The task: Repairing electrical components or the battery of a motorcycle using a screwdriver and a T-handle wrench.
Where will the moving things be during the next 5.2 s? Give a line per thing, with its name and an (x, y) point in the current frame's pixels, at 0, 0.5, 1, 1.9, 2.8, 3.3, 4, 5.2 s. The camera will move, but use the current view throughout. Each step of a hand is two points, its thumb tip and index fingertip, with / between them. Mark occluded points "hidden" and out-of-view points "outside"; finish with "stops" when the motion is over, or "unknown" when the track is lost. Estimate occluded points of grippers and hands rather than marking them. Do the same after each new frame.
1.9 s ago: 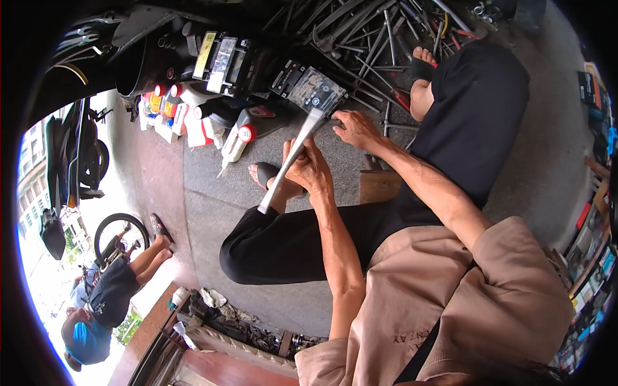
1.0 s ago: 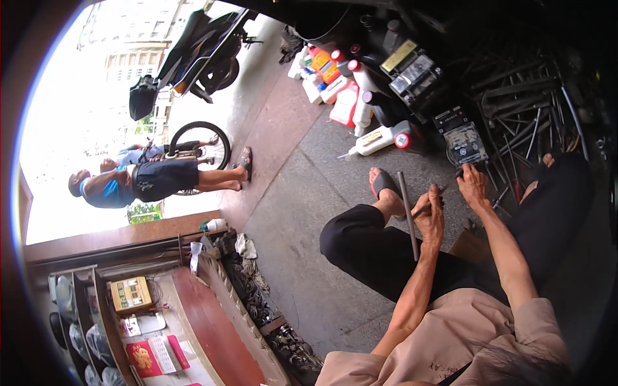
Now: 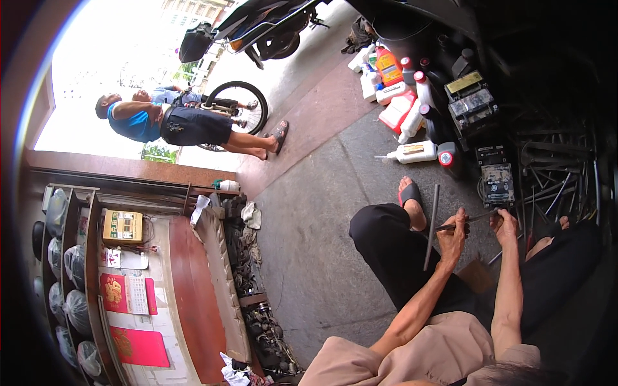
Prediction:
left hand: (460, 209)/(467, 218) (453, 213)/(458, 222) (449, 215)/(454, 226) (455, 213)/(461, 224) (464, 219)/(462, 236) (463, 217)/(461, 227) stops
right hand: (501, 207)/(499, 209) (495, 209)/(493, 211) (484, 207)/(491, 210) (496, 191)/(498, 193) (510, 201)/(515, 202) stops

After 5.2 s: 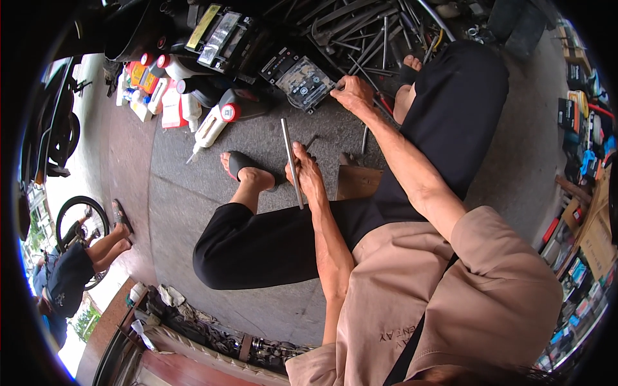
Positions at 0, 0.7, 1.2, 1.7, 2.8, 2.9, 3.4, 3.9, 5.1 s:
metal T-handle wrench: (303, 152) (304, 150) (302, 152) (304, 149) (306, 150) (314, 150) (322, 148) (322, 149) (313, 126)
left hand: (297, 142)/(306, 150) (296, 143)/(310, 156) (295, 145)/(309, 158) (294, 143)/(309, 155) (285, 146)/(308, 153) (282, 149)/(310, 152) (289, 149)/(316, 149) (289, 148)/(315, 149) (307, 137)/(311, 139)
right hand: (335, 91)/(340, 86) (333, 87)/(339, 91) (334, 91)/(342, 91) (336, 91)/(344, 88) (335, 90)/(343, 88) (336, 89)/(343, 89) (333, 85)/(338, 94) (332, 89)/(343, 87) (371, 100)/(376, 89)

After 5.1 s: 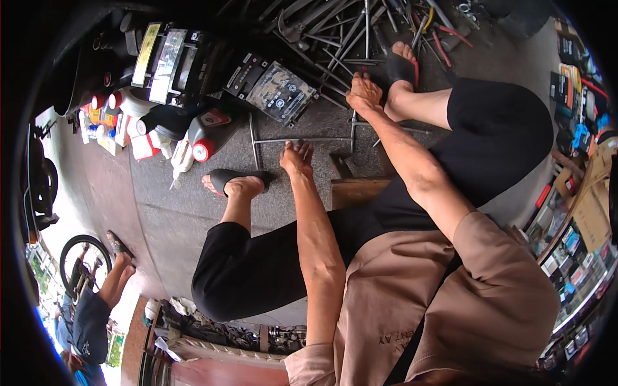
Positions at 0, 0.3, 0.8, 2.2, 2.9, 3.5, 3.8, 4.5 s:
red-handled screwdriver: (363, 90) (363, 90) (357, 84) (334, 101) (342, 97) (320, 105) (318, 106) (310, 109)
left hand: (287, 142)/(291, 141) (309, 118)/(316, 119) (322, 125)/(330, 124) (318, 94)/(321, 89) (317, 92)/(320, 89) (318, 93)/(324, 90) (332, 95)/(322, 92) (296, 104)/(291, 101)
right hand: (351, 93)/(355, 78) (360, 96)/(361, 83) (362, 90)/(364, 73) (362, 103)/(356, 92) (364, 102)/(360, 86) (332, 112)/(319, 86) (326, 111)/(326, 85) (309, 112)/(335, 95)

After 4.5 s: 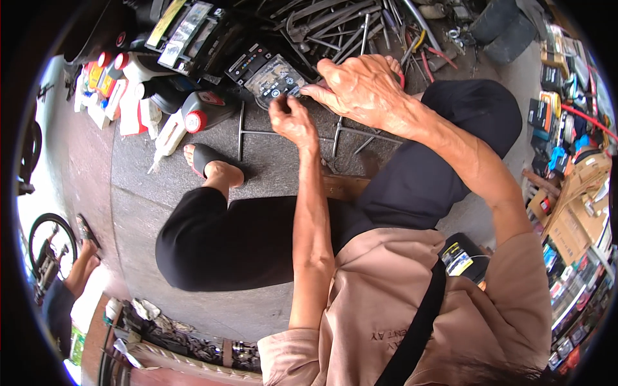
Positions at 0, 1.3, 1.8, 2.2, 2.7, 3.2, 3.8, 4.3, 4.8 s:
red-handled screwdriver: (314, 87) (315, 98) (311, 102) (312, 104) (309, 108) (313, 117) (304, 124) (299, 123) (310, 121)
right hand: (312, 91)/(336, 82) (318, 86)/(336, 87) (319, 84)/(338, 85) (317, 91)/(333, 87) (314, 111)/(326, 94) (320, 126)/(323, 108) (321, 140)/(320, 121) (319, 138)/(312, 120) (336, 134)/(320, 125)

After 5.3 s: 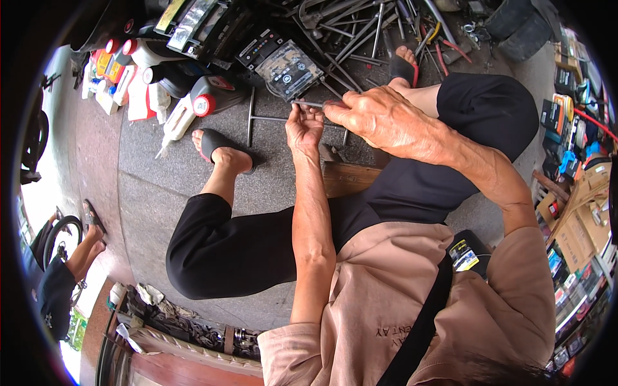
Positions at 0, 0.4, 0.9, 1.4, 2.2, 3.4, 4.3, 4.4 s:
red-handled screwdriver: (325, 106) (327, 107) (323, 106) (306, 105) (303, 103) (292, 98) stops
right hand: (352, 121)/(337, 112) (352, 120)/(341, 111) (353, 121)/(344, 113) (339, 120)/(325, 107) (306, 103)/(308, 87) (286, 98)/(297, 77) (287, 102)/(296, 77) (297, 102)/(304, 79)

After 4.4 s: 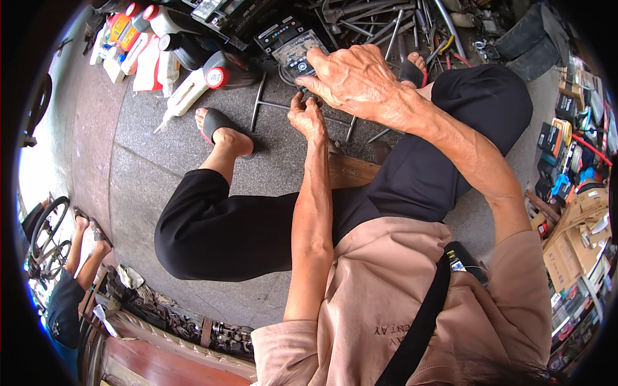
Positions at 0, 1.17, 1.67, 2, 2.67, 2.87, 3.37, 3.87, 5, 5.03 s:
right hand: (316, 84)/(326, 64) (310, 87)/(324, 68) (316, 81)/(325, 65) (317, 80)/(326, 64) (304, 81)/(319, 60) (316, 85)/(326, 66) (318, 81)/(325, 62) (306, 83)/(318, 60) (314, 80)/(322, 59) (308, 79)/(318, 57)

